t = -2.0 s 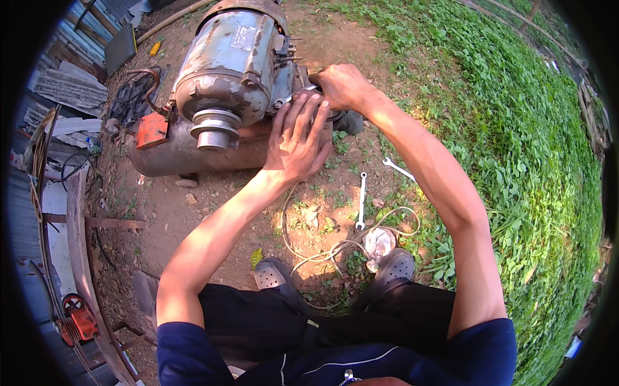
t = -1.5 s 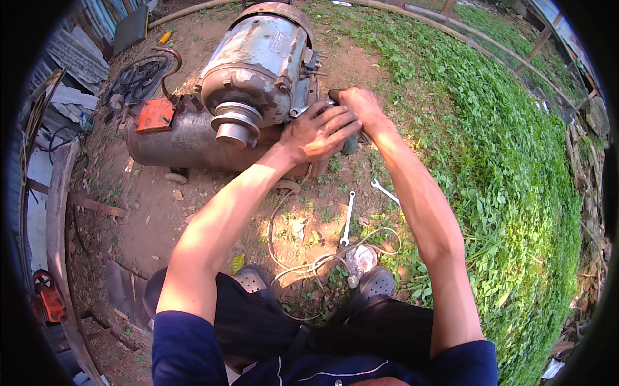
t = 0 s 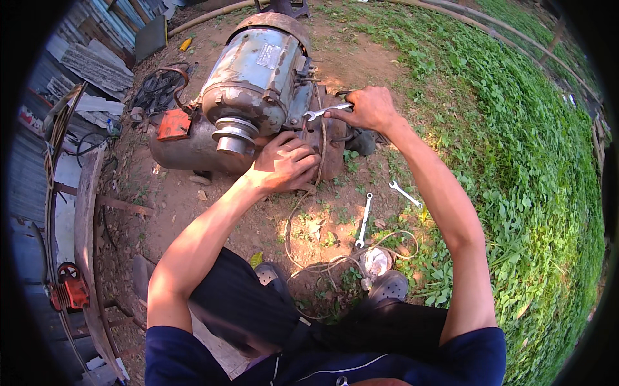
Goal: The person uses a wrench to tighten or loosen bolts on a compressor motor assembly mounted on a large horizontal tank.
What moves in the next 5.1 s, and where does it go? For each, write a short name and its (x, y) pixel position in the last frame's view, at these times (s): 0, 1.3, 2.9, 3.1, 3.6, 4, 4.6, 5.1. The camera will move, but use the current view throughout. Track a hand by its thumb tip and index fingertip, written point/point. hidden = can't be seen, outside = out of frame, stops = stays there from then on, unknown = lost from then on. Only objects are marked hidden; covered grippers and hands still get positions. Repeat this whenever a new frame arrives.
silver combination wrench: (337, 107) (326, 115) (321, 111) (320, 114) (326, 114) (326, 116) (326, 131) (324, 131)
left hand: (311, 169)/(317, 160) (321, 170)/(325, 163) (312, 165)/(294, 119) (309, 167)/(293, 119) (305, 172)/(294, 129) (302, 177)/(296, 133) (301, 175)/(301, 133) (303, 178)/(300, 136)
right hand: (328, 117)/(357, 108) (326, 121)/(349, 112) (322, 115)/(345, 109) (320, 117)/(343, 113) (322, 121)/(343, 115) (322, 123)/(350, 121) (321, 138)/(349, 151) (325, 136)/(351, 147)

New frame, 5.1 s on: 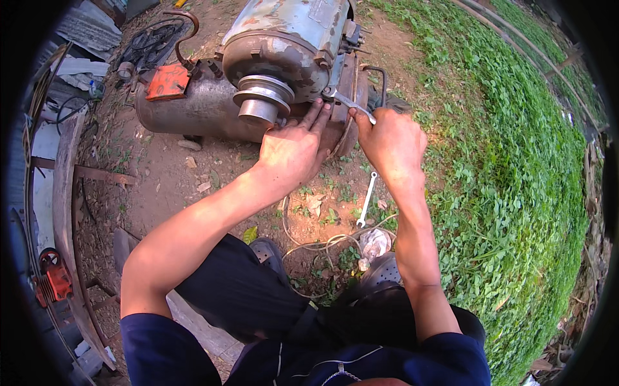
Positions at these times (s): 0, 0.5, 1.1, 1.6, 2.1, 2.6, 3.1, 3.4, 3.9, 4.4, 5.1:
silver combination wrench: (354, 106) (377, 82) (352, 78) (348, 85) (351, 84) (356, 96) (360, 95) (374, 83) (345, 76) (347, 78) (352, 96)
left hand: (320, 154)/(324, 107) (323, 153)/(323, 104) (322, 154)/(321, 104) (324, 154)/(321, 105) (318, 144)/(323, 101) (323, 138)/(325, 100) (322, 146)/(322, 103) (332, 145)/(327, 102) (339, 149)/(325, 103) (314, 127)/(326, 102) (312, 116)/(325, 97)
right hand: (356, 112)/(379, 127) (379, 85)/(407, 96) (349, 84)/(378, 77) (344, 91)/(371, 86) (344, 87)/(370, 85) (345, 96)/(376, 111) (354, 98)/(384, 114) (364, 88)/(394, 94) (341, 86)/(372, 73) (340, 86)/(367, 79) (340, 94)/(372, 109)

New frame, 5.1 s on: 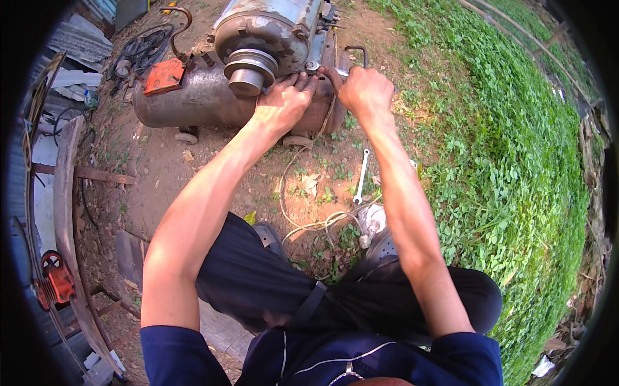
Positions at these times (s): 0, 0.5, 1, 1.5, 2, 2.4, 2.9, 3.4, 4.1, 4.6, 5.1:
silver combination wrench: (336, 72) (359, 54) (329, 56) (325, 58) (330, 60) (337, 76) (355, 57) (327, 56) (325, 56) (333, 61) (333, 59)
right hand: (324, 71)/(356, 84) (346, 60)/(378, 67) (326, 64)/(357, 55) (321, 67)/(345, 55) (322, 64)/(351, 60) (322, 74)/(355, 87) (343, 64)/(375, 65) (323, 65)/(351, 52) (320, 63)/(343, 52) (324, 66)/(354, 61) (325, 66)/(357, 60)

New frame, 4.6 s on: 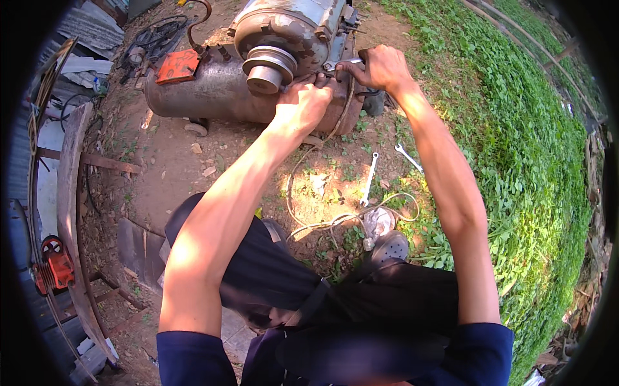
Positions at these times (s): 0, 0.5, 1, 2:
silver combination wrench: (350, 63) (351, 60) (380, 59) (352, 65)
right hand: (341, 67)/(371, 64) (342, 67)/(374, 63) (368, 67)/(395, 60) (341, 70)/(376, 69)

